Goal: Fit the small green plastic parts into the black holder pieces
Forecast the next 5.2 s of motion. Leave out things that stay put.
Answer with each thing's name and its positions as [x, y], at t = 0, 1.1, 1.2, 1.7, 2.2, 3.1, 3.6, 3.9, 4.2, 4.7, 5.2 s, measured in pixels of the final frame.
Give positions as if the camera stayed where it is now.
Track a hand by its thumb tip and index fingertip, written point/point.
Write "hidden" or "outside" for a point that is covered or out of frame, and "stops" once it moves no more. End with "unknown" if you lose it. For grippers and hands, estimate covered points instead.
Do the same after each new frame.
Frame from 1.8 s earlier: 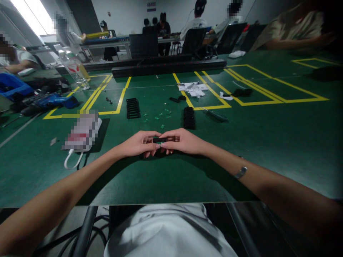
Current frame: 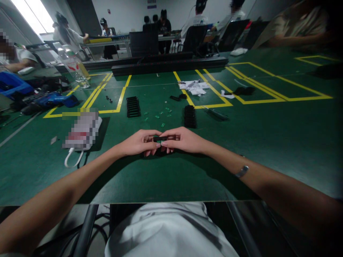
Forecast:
left hand: [162, 146]/[166, 140] [162, 140]/[167, 138] [161, 140]/[167, 136] [161, 139]/[167, 134] [160, 140]/[167, 134] [159, 140]/[166, 134] [160, 139]/[167, 135] [160, 139]/[167, 135] stops
right hand: [162, 145]/[156, 141] [163, 142]/[157, 140] [163, 141]/[157, 139] [164, 140]/[157, 137] [165, 140]/[155, 136] [164, 142]/[156, 138] [164, 140]/[156, 139] stops

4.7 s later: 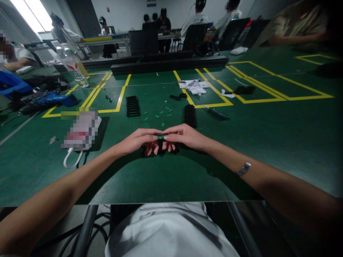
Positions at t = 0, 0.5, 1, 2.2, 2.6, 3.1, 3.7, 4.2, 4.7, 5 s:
left hand: [158, 138]/[167, 133] [158, 137]/[167, 133] [159, 135]/[165, 140] [164, 146]/[163, 131] [163, 146]/[162, 131] [162, 143]/[166, 132] [163, 144]/[165, 135] stops
right hand: [165, 138]/[157, 139] [166, 138]/[157, 136] [165, 133]/[162, 140] [164, 139]/[166, 144] [164, 144]/[166, 147] [164, 144]/[165, 146] [163, 147]/[166, 146] stops

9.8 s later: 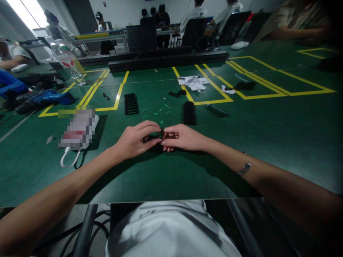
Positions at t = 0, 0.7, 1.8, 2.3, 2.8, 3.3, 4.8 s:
left hand: [159, 141]/[162, 132] [161, 141]/[162, 134] [160, 142]/[161, 136] [161, 142]/[163, 135] [160, 142]/[164, 136] [161, 143]/[164, 135] [161, 145]/[165, 138]

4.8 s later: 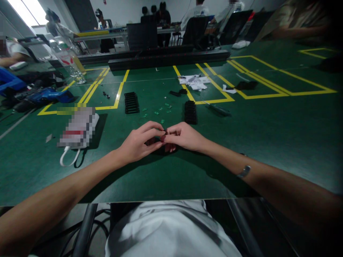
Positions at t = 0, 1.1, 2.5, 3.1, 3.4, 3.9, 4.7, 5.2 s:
black plastic holder piece: [165, 133] [166, 132] [165, 134] [164, 133] [162, 133] [160, 127] stops
small green plastic part: hidden hidden [163, 138] [162, 134] [163, 135] [160, 128] [160, 134] [160, 133]
left hand: [162, 144]/[166, 137] [162, 143]/[167, 136] [163, 143]/[171, 128] [161, 136]/[164, 124] [162, 136]/[165, 130] [160, 130]/[158, 128] [159, 134]/[157, 134] [160, 133]/[158, 133]
right hand: [160, 140]/[165, 145] [163, 140]/[168, 145] [162, 134]/[165, 147] [162, 133]/[169, 143] [163, 134]/[168, 142] [162, 127]/[162, 134] [161, 133]/[160, 138] [161, 133]/[161, 138]

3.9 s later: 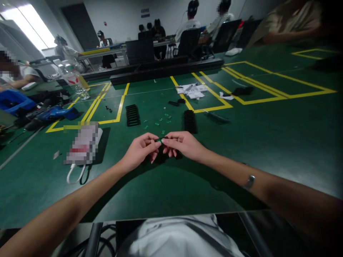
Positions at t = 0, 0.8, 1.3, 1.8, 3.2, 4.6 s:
small green plastic part: [161, 141] [161, 147] [161, 145] [159, 140] [157, 136] [158, 136]
left hand: [160, 143]/[159, 141] [160, 148]/[158, 146] [161, 146]/[158, 146] [158, 141]/[158, 139] [155, 138]/[155, 136] [157, 138]/[156, 137]
right hand: [162, 141]/[163, 146] [162, 146]/[161, 150] [161, 146]/[162, 150] [160, 140]/[161, 145] [158, 136]/[159, 140] [158, 138]/[158, 139]

